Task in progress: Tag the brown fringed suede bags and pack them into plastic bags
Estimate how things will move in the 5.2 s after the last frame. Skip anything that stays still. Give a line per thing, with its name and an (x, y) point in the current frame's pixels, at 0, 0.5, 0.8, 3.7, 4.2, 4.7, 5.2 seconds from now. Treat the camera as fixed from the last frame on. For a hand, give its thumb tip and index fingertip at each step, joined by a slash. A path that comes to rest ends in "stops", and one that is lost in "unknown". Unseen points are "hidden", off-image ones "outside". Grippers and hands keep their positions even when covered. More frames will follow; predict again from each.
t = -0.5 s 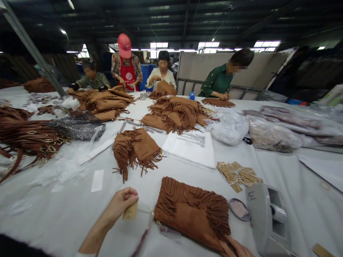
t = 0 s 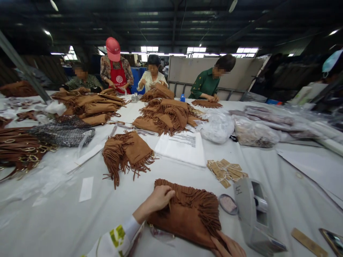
brown fringed suede bag: (185, 213) (188, 215) (186, 221) hidden (180, 184) stops
kraft paper hang tag: (169, 203) (165, 190) stops
small translucent white packet: hidden hidden hidden hidden (215, 133) (187, 188) (178, 215)
left hand: (170, 186)/(170, 182) (124, 247)/(140, 240) (135, 233)/(140, 238) unknown

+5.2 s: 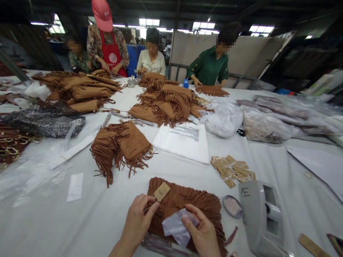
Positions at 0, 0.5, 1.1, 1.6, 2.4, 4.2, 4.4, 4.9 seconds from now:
brown fringed suede bag: (185, 211) (185, 211) (185, 211) (185, 211) (192, 219) (181, 192) stops
kraft paper hang tag: (162, 191) (172, 196) (157, 204) (169, 211) (167, 218) stops
small translucent white packet: (178, 226) (181, 221) (156, 214) (166, 205) (163, 212) hidden hidden hidden
left hand: (159, 205)/(157, 205) (165, 199)/(169, 198) (146, 206)/(154, 195) (158, 211)/(171, 201) (161, 234)/(165, 205) (154, 176)/(154, 161) (166, 154)/(167, 142) (174, 147)/(174, 140)
right hand: (183, 215)/(185, 206) (186, 212)/(186, 202) (164, 201)/(159, 190) (208, 211)/(207, 201) (230, 237)/(232, 228) (214, 178)/(211, 178) (197, 156)/(197, 159) (190, 152)/(191, 152)

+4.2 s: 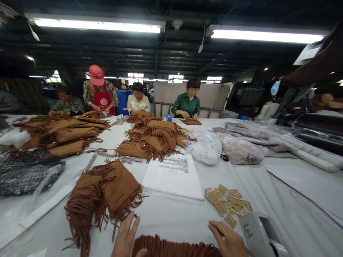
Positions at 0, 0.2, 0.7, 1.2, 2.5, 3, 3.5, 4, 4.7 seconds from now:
clear printed plastic bag: (174, 176) (174, 176) (172, 175) (171, 173) (169, 176) (168, 175) (173, 180) (171, 199) (170, 201)
left hand: (141, 230)/(140, 209) (154, 195)/(154, 181) (163, 184)/(162, 175) (163, 176)/(161, 175) (143, 163)/(144, 165) (148, 161)/(148, 163) (143, 170)/(141, 170) (143, 187)/(140, 191) (136, 227)/(134, 233)
right hand: (207, 218)/(204, 219) (186, 192)/(187, 196) (180, 187)/(181, 187) (182, 171)/(181, 177) (191, 176)/(196, 170) (192, 182)/(184, 175) unknown

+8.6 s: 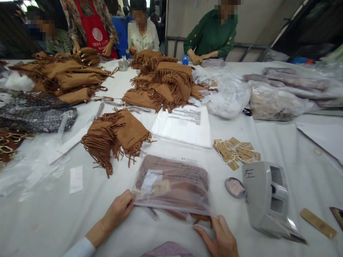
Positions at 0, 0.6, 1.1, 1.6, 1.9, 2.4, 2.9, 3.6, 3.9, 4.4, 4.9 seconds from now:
brown fringed suede bag: (173, 187) (175, 185) (177, 156) (176, 170) (175, 170) (175, 164) (171, 169) (170, 173) (166, 175) (166, 170) (166, 170)
kraft paper hang tag: (161, 188) (164, 186) (167, 162) (164, 173) (164, 170) (163, 172) (162, 175) (157, 177) stops
small translucent white packet: (151, 181) (153, 180) (158, 156) (155, 161) (155, 160) (153, 164) (152, 167) (152, 165) (147, 168) stops
clear printed plastic bag: (174, 180) (176, 181) (177, 158) (174, 178) (174, 179) (174, 174) (169, 188) (168, 191) (165, 198) (171, 194) (173, 200)
left hand: (131, 200)/(131, 205) (140, 200)/(136, 209) (143, 180)/(144, 182) (130, 190)/(127, 190) (159, 218)/(164, 215) (181, 207)/(185, 206) unknown
right hand: (198, 229)/(207, 215) (201, 214)/(205, 205) (205, 187)/(206, 183) (216, 220)/(211, 208) (187, 216)/(175, 203) (182, 182)/(182, 171) (181, 194)/(177, 178) (220, 220)/(219, 219) (221, 230)/(219, 222) (221, 231)/(213, 222) outside

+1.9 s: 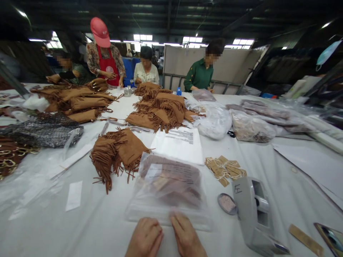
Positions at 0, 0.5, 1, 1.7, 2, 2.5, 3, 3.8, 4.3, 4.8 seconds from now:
brown fringed suede bag: (170, 181) (170, 178) (166, 183) (166, 187) (162, 190) (162, 185) (162, 186) (165, 193) (159, 196) (153, 210)
kraft paper hang tag: (160, 183) (159, 186) (158, 189) (153, 193) stops
small translucent white packet: (153, 173) (151, 177) (149, 181) (148, 181) (143, 184) stops
clear printed plastic bag: (169, 191) (169, 189) (165, 202) (164, 205) (161, 212) (166, 208) (169, 214) (162, 212) (157, 220) (155, 241)
left hand: (155, 231)/(160, 228) (176, 224)/(180, 224) unknown
right hand: (181, 229)/(170, 215) (177, 196)/(176, 185) (176, 208)/(172, 192) (212, 233)/(212, 233) (214, 244)/(211, 237) (214, 245)/(205, 235) outside (153, 208)/(150, 191) (152, 215)/(150, 193) outside

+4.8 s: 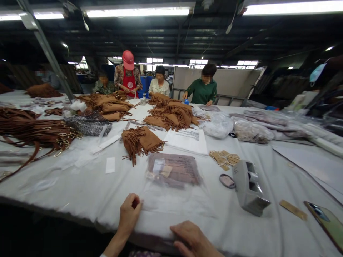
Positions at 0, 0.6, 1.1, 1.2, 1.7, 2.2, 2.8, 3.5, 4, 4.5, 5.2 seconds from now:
brown fringed suede bag: (174, 170) (174, 170) (174, 170) (174, 170) (173, 170) (176, 189) (176, 188) (175, 186) (176, 186) (177, 189) (177, 192)
kraft paper hang tag: (167, 171) (167, 171) (167, 171) (167, 171) (166, 173) (162, 195) hidden hidden hidden hidden hidden
small translucent white packet: (158, 167) (158, 167) (158, 167) (158, 167) (157, 169) (154, 185) (157, 180) (157, 178) stops
clear printed plastic bag: (174, 190) (172, 188) (172, 189) (173, 189) (172, 186) (174, 212) (175, 193) (174, 190) (175, 190) (173, 192) (172, 195)
left hand: (142, 198)/(139, 202) (135, 212)/(139, 214) unknown
right hand: (177, 242)/(171, 226) (155, 205)/(149, 191) (206, 204)/(203, 194) (209, 206)/(205, 197) (223, 200)/(212, 190) (220, 242)/(207, 232) (209, 200)/(207, 208) (205, 192)/(207, 203) (205, 193)/(206, 204) (205, 194)/(206, 203) (207, 194)/(209, 204)

